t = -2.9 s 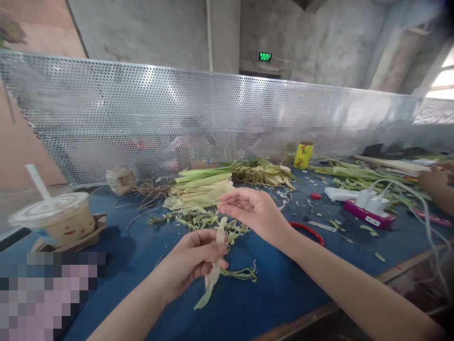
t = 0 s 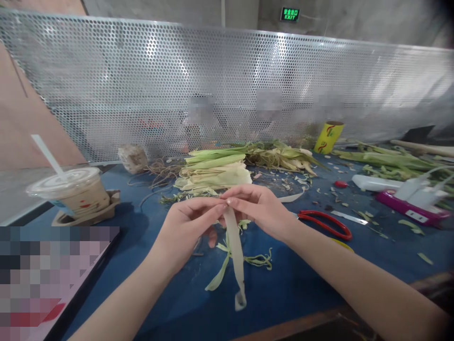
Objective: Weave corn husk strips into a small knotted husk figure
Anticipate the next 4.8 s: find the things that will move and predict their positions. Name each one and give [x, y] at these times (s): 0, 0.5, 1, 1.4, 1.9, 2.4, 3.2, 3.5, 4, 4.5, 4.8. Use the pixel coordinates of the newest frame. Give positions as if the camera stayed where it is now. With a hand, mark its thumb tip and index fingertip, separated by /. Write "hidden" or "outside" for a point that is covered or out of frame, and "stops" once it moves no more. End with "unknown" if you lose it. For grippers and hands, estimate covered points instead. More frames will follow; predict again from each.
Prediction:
pale corn husk strip: [235, 244] [243, 231] [247, 226] [247, 233] [245, 240] [244, 235] [246, 233] [243, 237] [231, 249] [236, 250] [237, 245]
left hand: [228, 207]/[231, 208] [230, 209]/[228, 214] [228, 208]/[229, 213] [221, 210]/[225, 206] [222, 212]/[227, 209] [227, 212]/[229, 205] [231, 215]/[232, 213] [229, 215]/[229, 217] [231, 217]/[225, 218] [231, 218]/[225, 217] [230, 217]/[224, 214]
right hand: [227, 202]/[221, 200] [228, 207]/[223, 195] [231, 204]/[225, 203] [228, 205]/[227, 201] [227, 206]/[227, 216] [227, 202]/[228, 213] [231, 210]/[237, 219] [228, 207]/[235, 220] [226, 214]/[235, 229] [228, 214]/[234, 225] [227, 213]/[231, 223]

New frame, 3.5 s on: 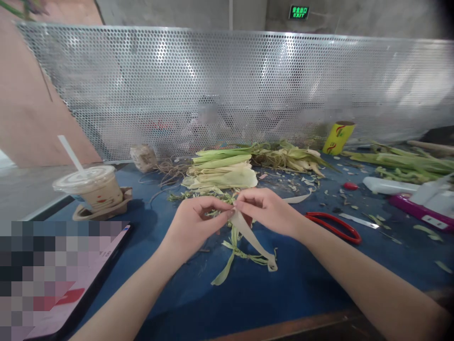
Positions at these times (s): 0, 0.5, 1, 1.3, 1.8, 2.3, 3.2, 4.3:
pale corn husk strip: [248, 234] [237, 245] [241, 246] [243, 241] [239, 240] [239, 241] [239, 236] [239, 236]
left hand: [235, 212]/[235, 214] [237, 214]/[231, 215] [237, 215]/[231, 214] [236, 215]/[230, 212] [236, 214]/[228, 210] [236, 213]/[230, 211] [236, 214]/[229, 206] [237, 213]/[234, 208]

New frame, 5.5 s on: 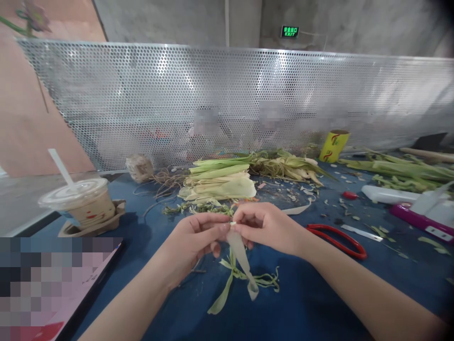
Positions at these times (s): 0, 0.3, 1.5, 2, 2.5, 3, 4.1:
pale corn husk strip: [240, 252] [238, 256] [239, 245] [239, 243] [235, 244] [236, 240] [236, 237]

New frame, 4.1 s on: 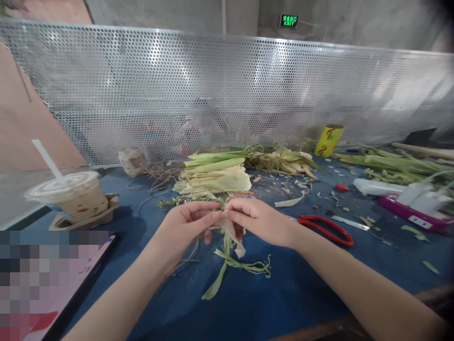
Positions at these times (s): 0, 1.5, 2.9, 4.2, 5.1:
pale corn husk strip: [228, 228] [230, 227] [245, 229] [225, 198] [224, 196]
red and yellow handled scissors: [318, 230] [318, 230] [306, 231] hidden [273, 282]
left hand: [226, 215]/[224, 209] [228, 218]/[225, 205] [233, 229]/[242, 227] [216, 204]/[216, 201] [221, 208]/[215, 204]
right hand: [226, 214]/[227, 225] [226, 217]/[231, 227] [315, 231]/[313, 224] unknown

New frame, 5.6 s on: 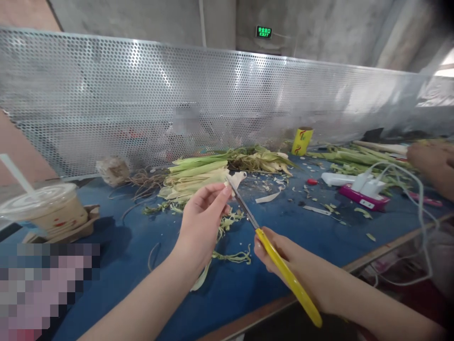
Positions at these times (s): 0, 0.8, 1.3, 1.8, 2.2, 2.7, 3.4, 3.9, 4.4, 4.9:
pale corn husk strip: [233, 181] [284, 174] [263, 187] [212, 189] [179, 194] [165, 203] [159, 207] [176, 218] [190, 219] [195, 221]
red and yellow handled scissors: [267, 244] [318, 228] [324, 203] [325, 185] [280, 219] [274, 221] stops
green knotted husk figure: [216, 256] [216, 256] [216, 256] [216, 256] [216, 256] [216, 256] [208, 238] [203, 224] [203, 230] [206, 228]
left hand: [233, 188]/[228, 189] [283, 178]/[284, 180] [267, 188]/[268, 187] [220, 192]/[218, 195] [189, 196]/[186, 198] [174, 205]/[174, 205] [168, 209]/[166, 208] [185, 220]/[183, 218] [191, 223]/[191, 220] [197, 225]/[196, 221]
right hand: [249, 247]/[256, 256] [292, 230]/[306, 240] [313, 200]/[322, 218] [310, 186]/[323, 204] [280, 220]/[287, 219] [221, 258]/[227, 245] [201, 252]/[205, 245] [197, 234]/[198, 235] [200, 234]/[190, 241] [195, 235]/[189, 236]

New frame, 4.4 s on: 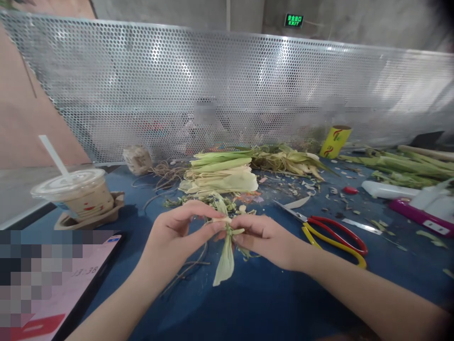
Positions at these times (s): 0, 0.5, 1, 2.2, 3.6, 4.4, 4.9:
green knotted husk figure: [229, 232] [232, 230] [234, 230] [237, 223] [239, 227] [236, 232] [238, 223]
left hand: [223, 225]/[225, 223] [228, 227]/[227, 223] [230, 229]/[234, 225] [233, 231]/[238, 226] [242, 228]/[239, 218] [224, 230]/[232, 230] [232, 235]/[226, 226]
right hand: [230, 238]/[218, 245] [228, 240]/[218, 238] [233, 230]/[224, 240] [237, 218]/[235, 224] [236, 227]/[234, 233] [233, 230]/[240, 244] [238, 221]/[238, 228]

